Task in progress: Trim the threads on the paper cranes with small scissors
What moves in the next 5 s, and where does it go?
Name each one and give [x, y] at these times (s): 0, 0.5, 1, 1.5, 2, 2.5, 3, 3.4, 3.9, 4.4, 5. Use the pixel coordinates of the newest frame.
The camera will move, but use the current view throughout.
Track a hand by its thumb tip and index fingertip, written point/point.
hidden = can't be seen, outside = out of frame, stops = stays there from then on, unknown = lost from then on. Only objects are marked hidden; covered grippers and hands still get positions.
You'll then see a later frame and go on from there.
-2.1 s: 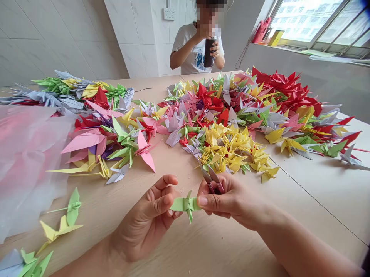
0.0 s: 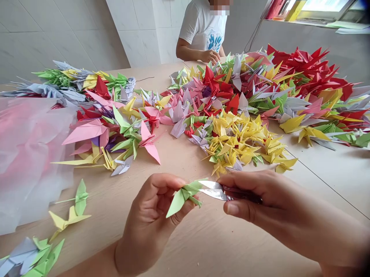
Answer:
small green paper crane: [186, 194] [188, 199] [189, 198] [189, 198] [190, 200] [191, 200] [191, 200] [194, 190] [195, 189] [189, 189] [185, 183]
small thread scissors: [225, 193] [218, 201] [218, 200] [218, 199] [220, 199] [220, 201] [220, 198] [227, 178] [214, 184] [206, 184] [201, 186]
left hand: [191, 203]/[183, 189] [193, 208]/[186, 193] [192, 206]/[185, 192] [192, 205]/[185, 193] [192, 208]/[185, 196] [192, 208]/[184, 196] [193, 207]/[186, 195] [191, 196]/[190, 185] [194, 193]/[197, 183] [190, 181]/[191, 187] [183, 172]/[183, 179]
right hand: [223, 211]/[222, 210] [217, 209]/[216, 216] [216, 207]/[217, 214] [218, 205]/[217, 213] [220, 204]/[216, 210] [218, 206]/[217, 215] [219, 204]/[215, 209] [218, 188]/[225, 187] [199, 200]/[217, 199] [194, 192]/[207, 197] [201, 188]/[201, 191]

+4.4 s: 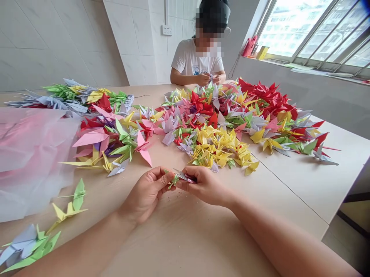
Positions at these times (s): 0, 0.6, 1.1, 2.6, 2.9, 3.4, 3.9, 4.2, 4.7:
small green paper crane: [173, 181] [171, 178] [171, 180] [217, 130] [213, 120] [223, 123] [237, 122] [227, 103] [236, 111]
small thread scissors: [187, 178] [183, 181] [184, 182] [226, 135] [255, 106] [233, 102] [242, 108] [268, 105] [265, 123]
left hand: [174, 174]/[174, 179] [170, 168]/[169, 173] [170, 169]/[173, 173] [219, 133]/[210, 128] [207, 128]/[190, 111] [216, 122]/[199, 115] [234, 120]/[222, 93] [211, 113]/[203, 89] [219, 118]/[212, 97]
right hand: [177, 184]/[187, 188] [184, 183]/[183, 185] [187, 185]/[187, 188] [213, 138]/[216, 154] [230, 116]/[220, 117] [226, 111]/[234, 130] [237, 114]/[229, 135] [270, 115]/[244, 106] [278, 123]/[261, 135]

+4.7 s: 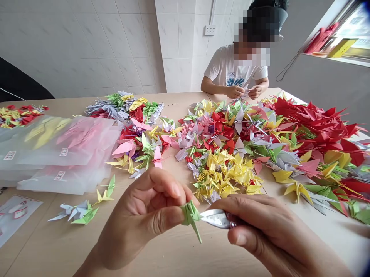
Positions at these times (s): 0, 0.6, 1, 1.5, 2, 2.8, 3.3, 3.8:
small green paper crane: [191, 215] [196, 223] [195, 221] [195, 221] [195, 220] stops
left hand: [180, 211]/[175, 200] [184, 221]/[181, 208] [185, 219]/[182, 206] [185, 221]/[182, 208] [186, 220]/[183, 207] [187, 220]/[184, 209] [188, 219]/[186, 208] [189, 217]/[186, 208]
right hand: [229, 233]/[220, 229] [223, 230]/[216, 232] [227, 227]/[217, 229] [226, 227]/[215, 227] [228, 227]/[218, 229] [227, 228]/[216, 231] [230, 230]/[217, 228] [232, 233]/[216, 217]

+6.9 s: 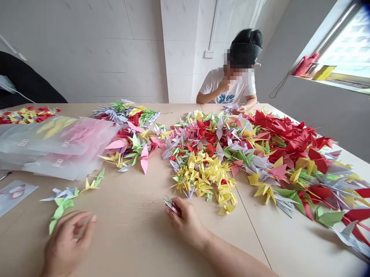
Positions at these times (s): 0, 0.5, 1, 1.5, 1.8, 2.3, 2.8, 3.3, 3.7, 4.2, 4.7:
small thread scissors: [173, 207] [181, 208] [178, 206] [184, 194] [182, 162] [177, 171] [175, 178] [174, 174] [173, 172] [170, 179] [169, 180]
small red paper crane: [173, 158] [173, 158] [171, 164] [172, 166] [168, 169] [161, 175] [159, 179] [161, 172] [158, 171] stops
right hand: [168, 211]/[173, 217] [173, 204]/[171, 211] [171, 205]/[168, 211] [176, 189]/[172, 196] [169, 161]/[169, 161] [161, 171]/[163, 177] [167, 178]/[161, 176] [161, 174]/[161, 174] [169, 181]/[167, 166] [163, 185]/[161, 180] [165, 184]/[162, 182]

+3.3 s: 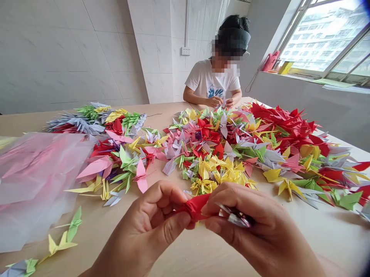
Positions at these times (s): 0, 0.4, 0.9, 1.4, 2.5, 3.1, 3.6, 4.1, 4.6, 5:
small thread scissors: [234, 216] [239, 217] [216, 219] [215, 221] [218, 223] [217, 221] [226, 206] [219, 205] [219, 214] [217, 207]
small red paper crane: [194, 208] [187, 206] [188, 212] [190, 214] [190, 215] [192, 216] [193, 215] [196, 226] [198, 238] [197, 232]
left hand: [189, 213]/[188, 209] [177, 206]/[178, 202] [181, 212]/[181, 211] [185, 213]/[183, 215] [183, 215]/[183, 212] [188, 214]/[187, 212] [187, 214]/[188, 205] [186, 213]/[185, 213] [196, 234]/[186, 216] [192, 225]/[186, 205]
right hand: [208, 219]/[206, 219] [239, 239]/[220, 204] [209, 234]/[201, 223] [209, 230]/[205, 228] [213, 235]/[204, 223] [216, 232]/[204, 216] [202, 224]/[205, 216] [201, 233]/[202, 232] [204, 257]/[209, 241] [203, 238]/[210, 239]

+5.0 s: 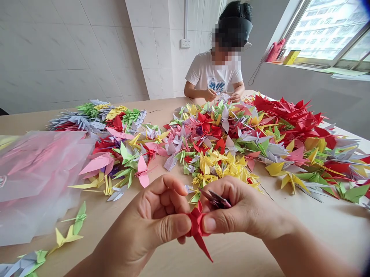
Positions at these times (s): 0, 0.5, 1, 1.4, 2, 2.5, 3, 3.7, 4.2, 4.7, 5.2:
small thread scissors: [217, 200] [219, 196] [218, 192] [220, 197] [221, 205] [221, 193] [221, 197] [213, 216] stops
small red paper crane: [197, 225] [193, 216] [189, 199] [187, 200] [189, 208] [184, 212] [186, 224] stops
left hand: [191, 217]/[185, 199] [182, 204]/[178, 204] [188, 214]/[184, 191] [181, 208]/[189, 194] [182, 214]/[190, 203] [170, 215]/[188, 210] [178, 218]/[188, 223] [179, 218]/[189, 221] stops
right hand: [202, 230]/[209, 232] [203, 220]/[206, 225] [199, 206]/[196, 213] [190, 212]/[201, 204] [194, 212]/[194, 209] [206, 211]/[198, 196] [218, 219]/[204, 205] [219, 234]/[204, 212] [215, 229]/[203, 219] [214, 231]/[204, 220] [213, 228]/[206, 224]

